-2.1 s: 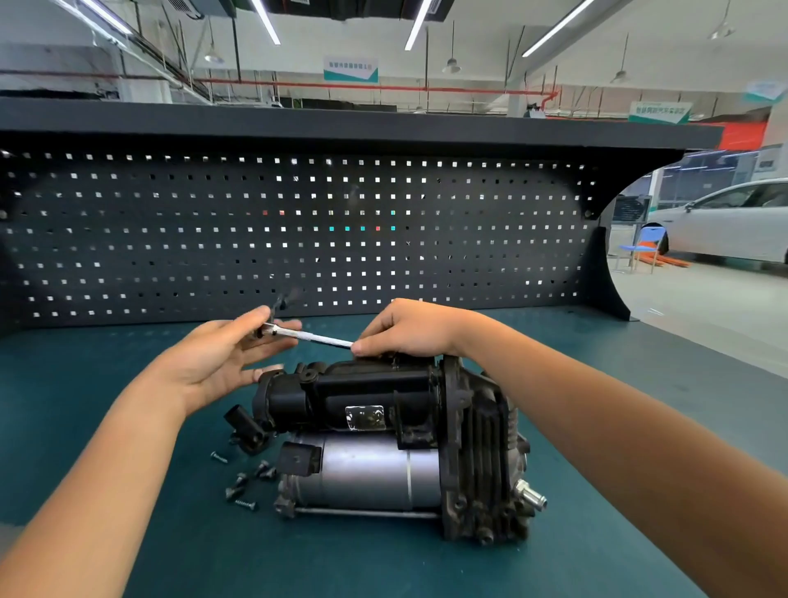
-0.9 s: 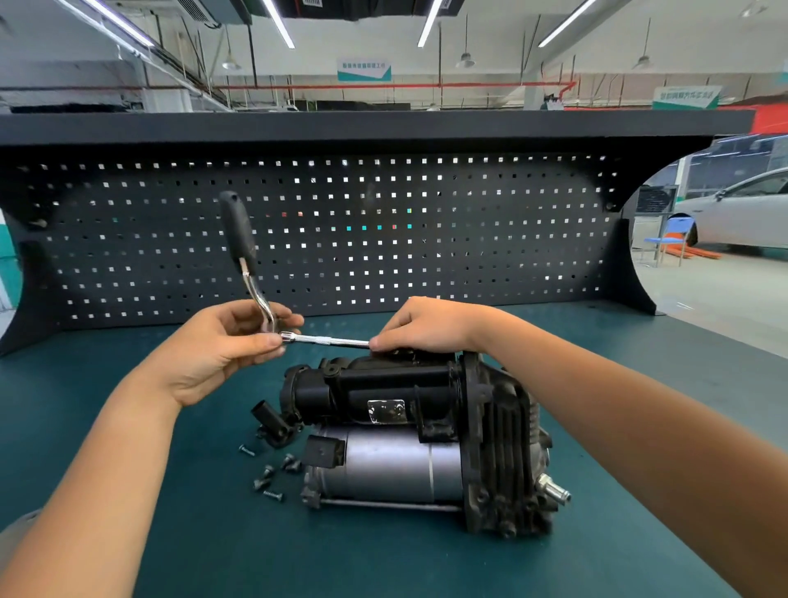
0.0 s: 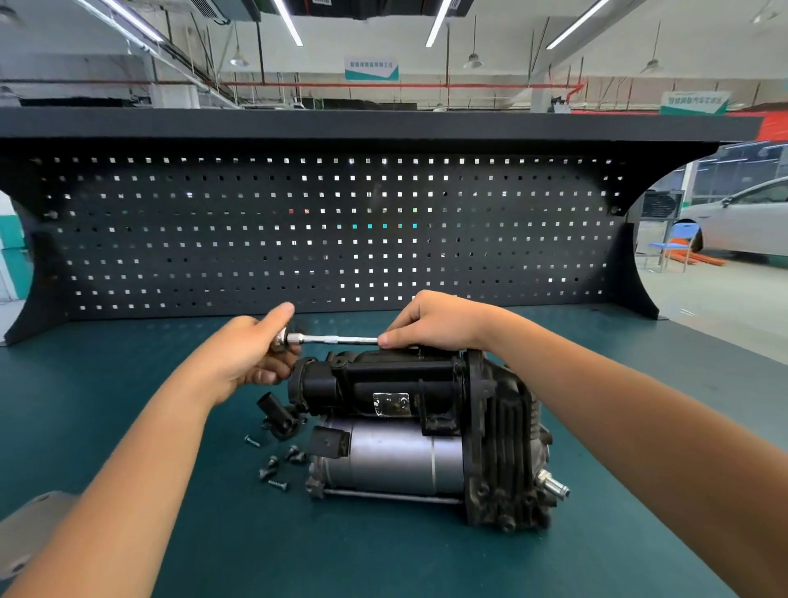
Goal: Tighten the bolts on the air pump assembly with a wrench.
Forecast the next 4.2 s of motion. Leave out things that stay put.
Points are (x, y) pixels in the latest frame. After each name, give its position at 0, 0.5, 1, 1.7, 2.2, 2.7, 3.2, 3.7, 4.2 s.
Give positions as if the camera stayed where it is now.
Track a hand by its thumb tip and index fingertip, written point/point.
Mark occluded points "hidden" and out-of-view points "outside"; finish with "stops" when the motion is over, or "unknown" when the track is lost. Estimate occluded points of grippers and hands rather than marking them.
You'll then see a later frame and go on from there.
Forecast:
left hand: (294, 310)/(299, 349) (285, 322)/(302, 324) (288, 329)/(304, 321) (290, 341)/(304, 328) (293, 315)/(309, 311) (296, 323)/(303, 350) (297, 320)/(299, 346) (290, 323)/(302, 316) (286, 325)/(296, 316)
right hand: (374, 338)/(379, 352) (372, 337)/(396, 358) (373, 340)/(384, 353) (375, 339)/(386, 357) (375, 333)/(415, 348) (375, 337)/(399, 357) (376, 339)/(379, 348) (379, 332)/(399, 355) (374, 336)/(405, 359)

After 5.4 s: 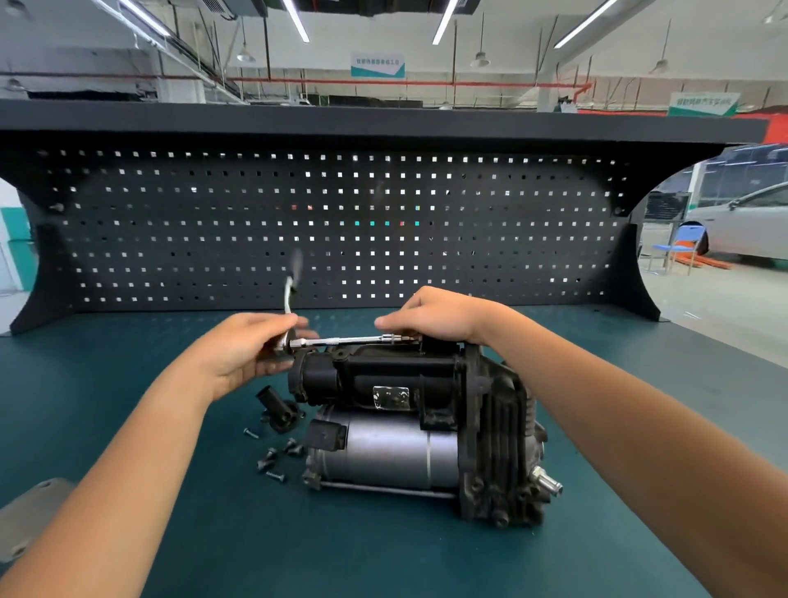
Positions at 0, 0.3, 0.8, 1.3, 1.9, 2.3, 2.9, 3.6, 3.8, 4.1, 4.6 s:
ratchet wrench with extension bar: (288, 343) (291, 333) (288, 332) (288, 335) (291, 327) (291, 331) (291, 322) (295, 325) (250, 318) (176, 319) (280, 358)
left hand: (297, 318)/(311, 325) (291, 310)/(305, 296) (282, 323)/(299, 287) (295, 314)/(305, 313) (291, 301)/(303, 317) (292, 312)/(309, 317) (295, 295)/(303, 314) (297, 303)/(306, 314) (251, 291)/(254, 298) (216, 274)/(217, 299) (325, 333)/(321, 352)
right hand: (370, 324)/(394, 344) (379, 331)/(380, 346) (375, 334)/(384, 350) (376, 328)/(393, 349) (375, 329)/(383, 347) (378, 330)/(391, 349) (379, 333)/(379, 342) (444, 295)/(433, 322) (435, 305)/(429, 345) (474, 304)/(459, 347) (474, 310)/(449, 351)

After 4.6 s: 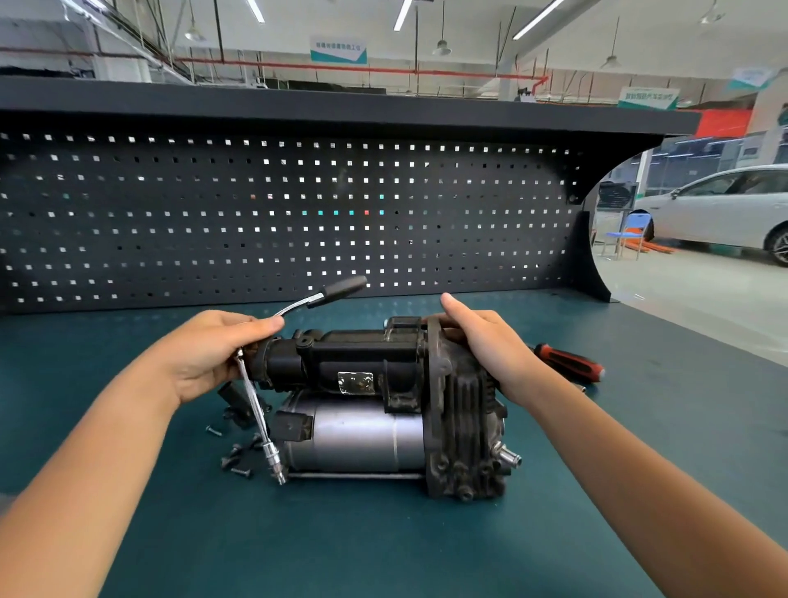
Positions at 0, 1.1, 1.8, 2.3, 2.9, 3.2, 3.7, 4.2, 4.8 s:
ratchet wrench with extension bar: (240, 351) (226, 358) (175, 309) (181, 311) (126, 278) (220, 311) (237, 328) (234, 331) (245, 334)
left hand: (286, 323)/(283, 343) (286, 329)/(271, 353) (201, 252)/(203, 276) (205, 250)/(211, 275) (124, 222)/(107, 249) (230, 275)/(226, 288) (252, 295)/(246, 304) (244, 299)/(239, 306) (253, 310)/(259, 316)
right hand: (436, 295)/(413, 337) (421, 297)/(433, 341) (406, 442)/(450, 299) (390, 420)/(434, 331) (444, 287)/(435, 281) (369, 281)/(366, 313) (359, 308)/(371, 330) (368, 306)/(372, 329) (366, 310)/(382, 329)

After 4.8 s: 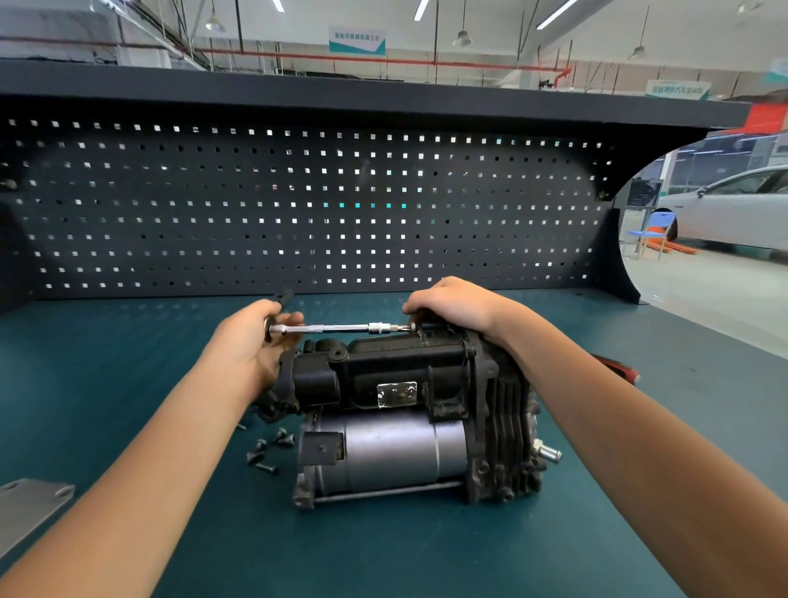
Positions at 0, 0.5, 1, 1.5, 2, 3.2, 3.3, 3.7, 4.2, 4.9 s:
ratchet wrench with extension bar: (272, 328) (278, 322) (280, 322) (261, 315) (261, 324) stops
left hand: (281, 304)/(286, 310) (277, 291)/(294, 289) (285, 292)/(302, 296) (268, 279)/(290, 280) (275, 281)/(285, 300) (261, 290)/(289, 288) (267, 280)/(287, 292) (276, 307)/(296, 271) (282, 286)/(288, 308) (282, 292)/(288, 303)
right hand: (397, 307)/(413, 327) (406, 311)/(429, 320) (355, 325)/(363, 337) (336, 311)/(364, 338) (309, 325)/(314, 334) (314, 328)/(312, 335) (314, 327)/(309, 331) (309, 315)/(342, 343) (309, 323)/(313, 332) (308, 331)/(317, 339)

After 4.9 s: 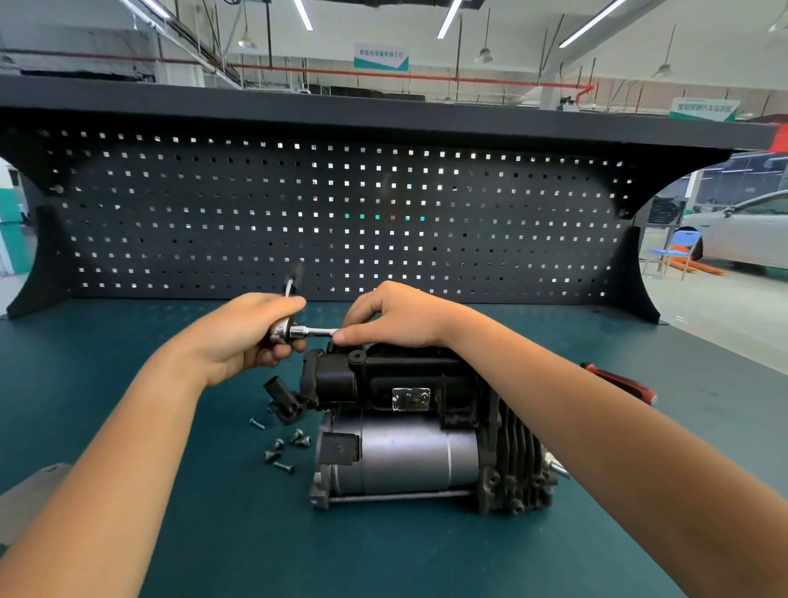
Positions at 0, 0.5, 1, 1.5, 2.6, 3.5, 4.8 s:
ratchet wrench with extension bar: (282, 330) (281, 327) (282, 320) (279, 329) (290, 346) (288, 354) (280, 353)
left hand: (306, 299)/(311, 309) (294, 295)/(305, 306) (281, 292)/(298, 260) (291, 298)/(299, 279) (300, 309)/(307, 306) (296, 332)/(306, 351) (277, 306)/(281, 307)
right hand: (330, 337)/(337, 345) (330, 334)/(337, 342) (325, 329)/(338, 346) (327, 336)/(344, 351) (409, 332)/(410, 342) (464, 281)/(504, 330) (474, 414)/(491, 317)

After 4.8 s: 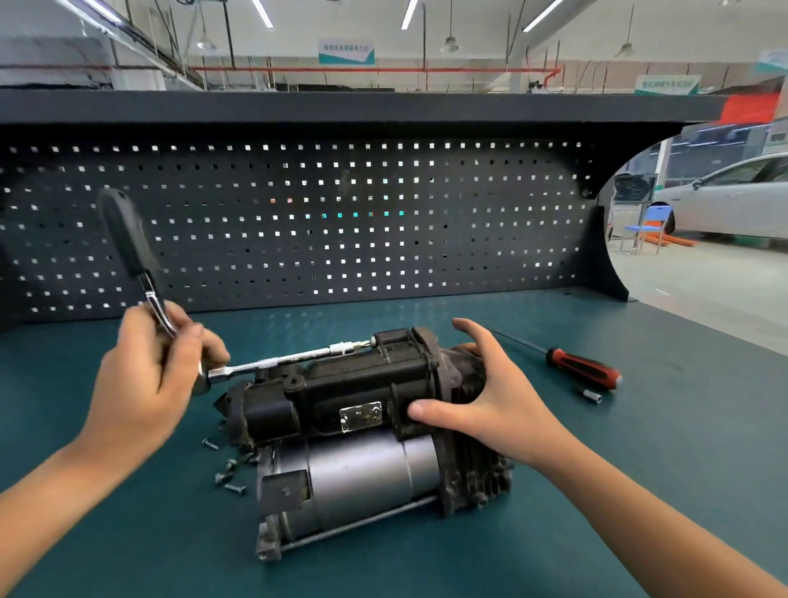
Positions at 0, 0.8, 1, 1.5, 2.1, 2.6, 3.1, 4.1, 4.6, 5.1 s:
ratchet wrench with extension bar: (203, 374) (212, 376) (224, 374) (219, 379) (224, 373) (215, 378) outside (37, 554) stops
black and silver air pump assembly: (376, 433) (376, 432) (375, 433) (376, 432) (377, 433) (379, 435) (377, 436) (376, 449) (396, 444) (411, 480)
left hand: (195, 322)/(201, 322) (193, 310)/(208, 324) (205, 306)/(208, 332) (205, 320)/(210, 352) (216, 323)/(219, 350) (231, 348)/(237, 368) (47, 489)/(29, 526) (317, 422)/(308, 405) (376, 470)/(351, 428) (259, 459)/(266, 392)
right hand: (415, 420)/(440, 313) (417, 410)/(429, 333) (413, 410)/(430, 334) (415, 406)/(444, 345) (413, 432)/(440, 323) (421, 429)/(443, 323) (423, 431)/(442, 328) (436, 331)/(429, 352) (425, 324)/(422, 348) (471, 307)/(451, 305)

